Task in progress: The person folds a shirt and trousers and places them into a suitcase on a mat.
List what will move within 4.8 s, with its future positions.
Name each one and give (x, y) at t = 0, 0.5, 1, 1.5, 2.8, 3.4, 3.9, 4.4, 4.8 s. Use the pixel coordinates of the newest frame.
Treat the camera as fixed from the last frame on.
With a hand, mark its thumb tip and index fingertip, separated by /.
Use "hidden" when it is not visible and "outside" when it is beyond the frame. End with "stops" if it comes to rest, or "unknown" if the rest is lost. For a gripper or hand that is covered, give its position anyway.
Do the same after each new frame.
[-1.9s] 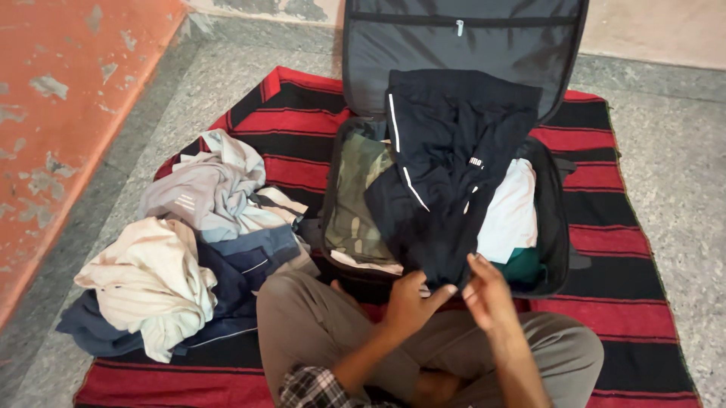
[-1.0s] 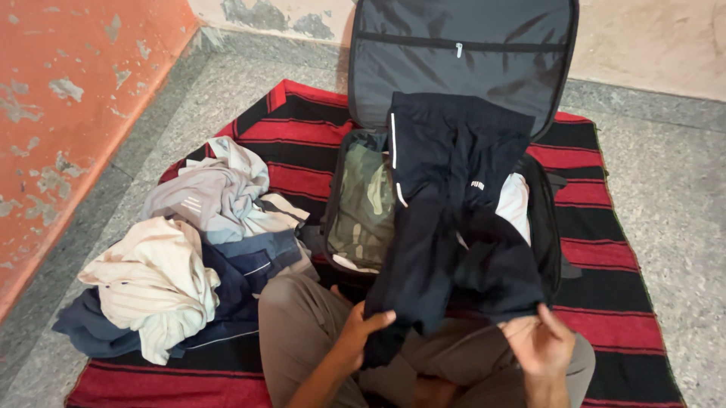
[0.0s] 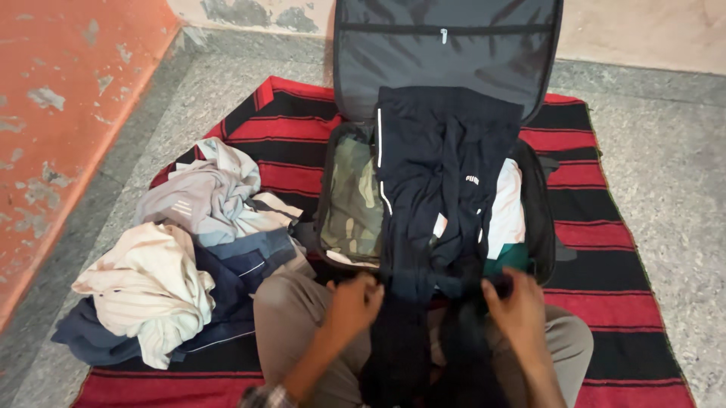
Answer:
dark navy track pants: (440, 210) (437, 204) (438, 203) (437, 207) (431, 214) (474, 305) (420, 311) (177, 236) (169, 236)
left hand: (380, 288)/(372, 287) (399, 244)/(388, 213) (409, 253)/(410, 222) (402, 255)/(403, 248) (411, 233)/(410, 224) (465, 328)/(453, 286) (406, 314)/(405, 287) (184, 272)/(173, 221) (153, 245)/(109, 236)
right hand: (486, 285)/(507, 271) (467, 253)/(482, 231) (461, 240)/(488, 223) (461, 251)/(464, 244) (418, 292)/(435, 251) (428, 309)/(466, 271) (426, 322)/(438, 273) (456, 309)/(461, 285) (461, 296)/(464, 278)

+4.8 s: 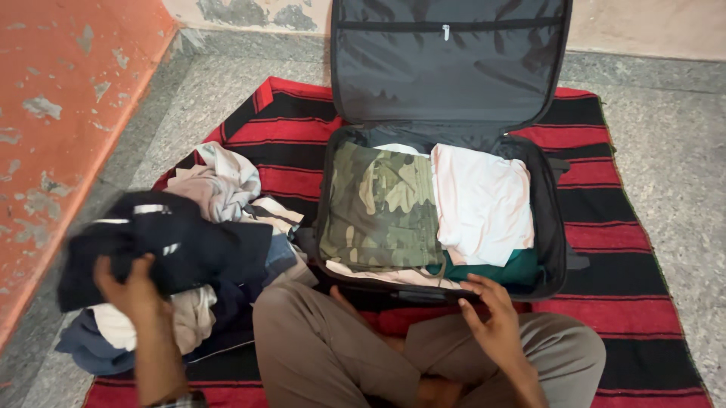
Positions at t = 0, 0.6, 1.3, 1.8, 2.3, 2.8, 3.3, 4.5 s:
dark navy track pants: (165, 247) (179, 248) stops
camouflage trousers: (381, 205) (381, 205) (377, 204) (373, 198) (402, 168) (431, 224) (435, 220) (442, 142)
left hand: (148, 258)/(104, 250) (421, 268)/(419, 223) (365, 208)/(367, 209) (400, 253)/(383, 213) (380, 200)/(382, 170) (364, 242)/(388, 236) (387, 246)/(362, 243) (364, 85)/(374, 80)
right hand: (462, 301)/(464, 283) (464, 274)/(462, 273) (440, 257)/(434, 247) (413, 234)/(414, 229) (494, 198)/(444, 203) (491, 237)/(484, 237) (496, 238)/(506, 236) (556, 78)/(566, 64)

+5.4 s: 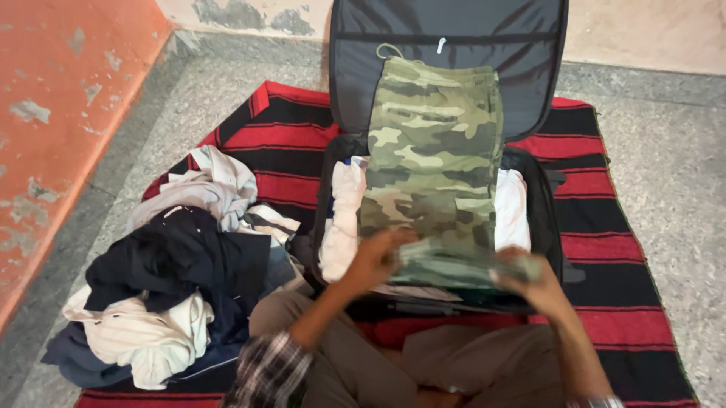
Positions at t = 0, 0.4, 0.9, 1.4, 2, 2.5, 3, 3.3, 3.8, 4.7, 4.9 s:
camouflage trousers: (432, 176) (428, 213) (428, 212) (427, 214) (429, 223) (429, 234) (434, 236) (428, 232) (428, 235) (418, 237) (419, 232)
left hand: (391, 263)/(407, 244) (371, 360)/(389, 352) (389, 346)/(381, 318) (398, 349)/(387, 325) (397, 363)/(392, 345) (420, 366)/(405, 289) (385, 367)/(412, 364) (392, 390)/(404, 390) (377, 367)/(386, 362) (271, 290)/(324, 260) (296, 298)/(345, 272)
right hand: (494, 278)/(495, 265) (481, 379)/(457, 354) (474, 346)/(497, 325) (457, 352)/(479, 340) (496, 365)/(501, 340) (563, 322)/(576, 286) (496, 336)/(500, 308) (441, 390)/(441, 376) (475, 357)/(475, 325) (494, 387)/(486, 382) (474, 321)/(473, 315)

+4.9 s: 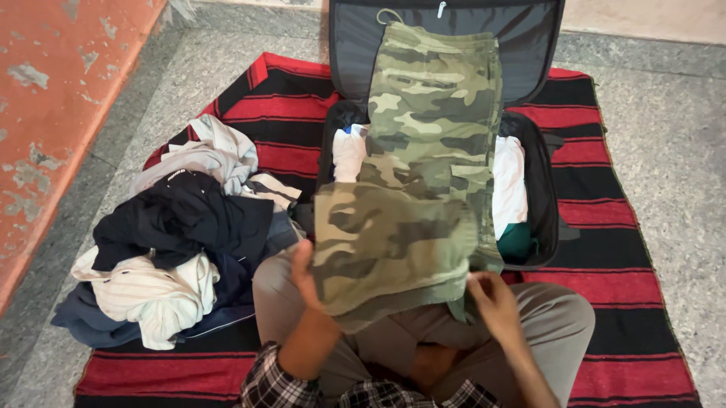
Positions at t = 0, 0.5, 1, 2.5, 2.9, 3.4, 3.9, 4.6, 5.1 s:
camouflage trousers: (422, 193) (421, 195) (433, 205) (441, 197) (423, 193) (430, 190) (438, 194) (436, 204) (429, 208)
left hand: (305, 245)/(351, 222) (314, 230)/(353, 202) (330, 236)/(368, 213) (420, 168)/(408, 166) (318, 144)/(308, 146) (316, 153)/(308, 147) (393, 217)/(372, 201) (312, 304)/(305, 302) (338, 231)/(329, 223)
right hand: (474, 283)/(472, 279) (483, 311)/(483, 297) (447, 391)/(438, 379) (409, 223)/(408, 206) (489, 191)/(500, 182) (543, 183)/(540, 195) (541, 237)/(545, 241) (573, 262)/(575, 253) (527, 271)/(523, 259)

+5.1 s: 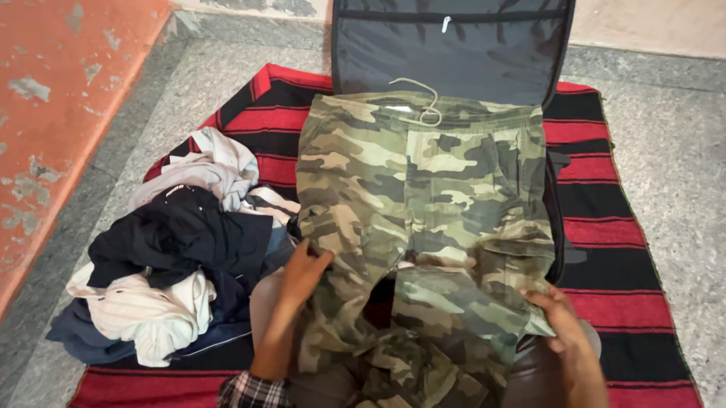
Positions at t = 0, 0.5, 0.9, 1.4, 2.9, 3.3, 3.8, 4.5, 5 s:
camouflage trousers: (424, 227) (429, 228) (421, 217) (482, 295) (126, 172) (141, 199) stops
white long-sleeved shirt: (478, 186) (478, 186) (478, 186) (478, 186) (478, 186) (478, 186) (476, 189) (474, 204) (487, 189)
left hand: (330, 251)/(322, 241) (382, 288)/(364, 258) (445, 276)/(427, 237) (497, 391)/(501, 305) (163, 218)/(98, 177) (362, 256)/(358, 238) (429, 243)/(424, 237) (442, 234)/(447, 219) (461, 183)/(448, 162)
right hand: (525, 292)/(521, 278) (486, 306)/(475, 286) (421, 334)/(424, 295) (480, 288)/(523, 258) (482, 255)/(490, 239) (439, 237)/(467, 209) (487, 213)/(486, 210) (462, 250)/(477, 223) (584, 179)/(577, 154)

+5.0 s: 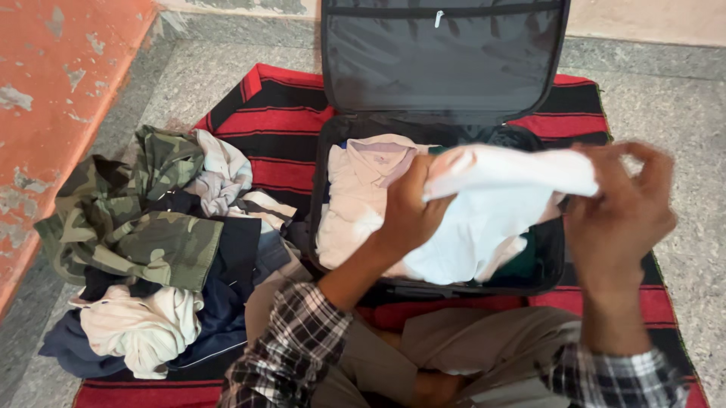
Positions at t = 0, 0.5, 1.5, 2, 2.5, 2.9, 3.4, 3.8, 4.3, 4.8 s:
white long-sleeved shirt: (488, 198) (430, 195) (429, 168) (432, 172) (430, 160) (430, 170) (429, 205) (430, 207) (413, 190) (402, 199)
left hand: (460, 186)/(446, 165) (412, 161)/(399, 146) (408, 224)/(402, 221) (405, 228)/(390, 220) (415, 222)/(398, 205) (424, 240)/(400, 198) (413, 246)/(407, 241) (390, 236)/(391, 239) (357, 204)/(365, 199) (397, 227)/(403, 224)
right hand: (587, 181)/(580, 156) (480, 161)/(490, 158) (427, 218)/(436, 211) (535, 182)/(565, 174) (447, 222)/(453, 224) (428, 232)/(438, 215) (464, 234)/(468, 246) (491, 197)/(503, 189) (401, 234)/(397, 221) (454, 181)/(464, 154)

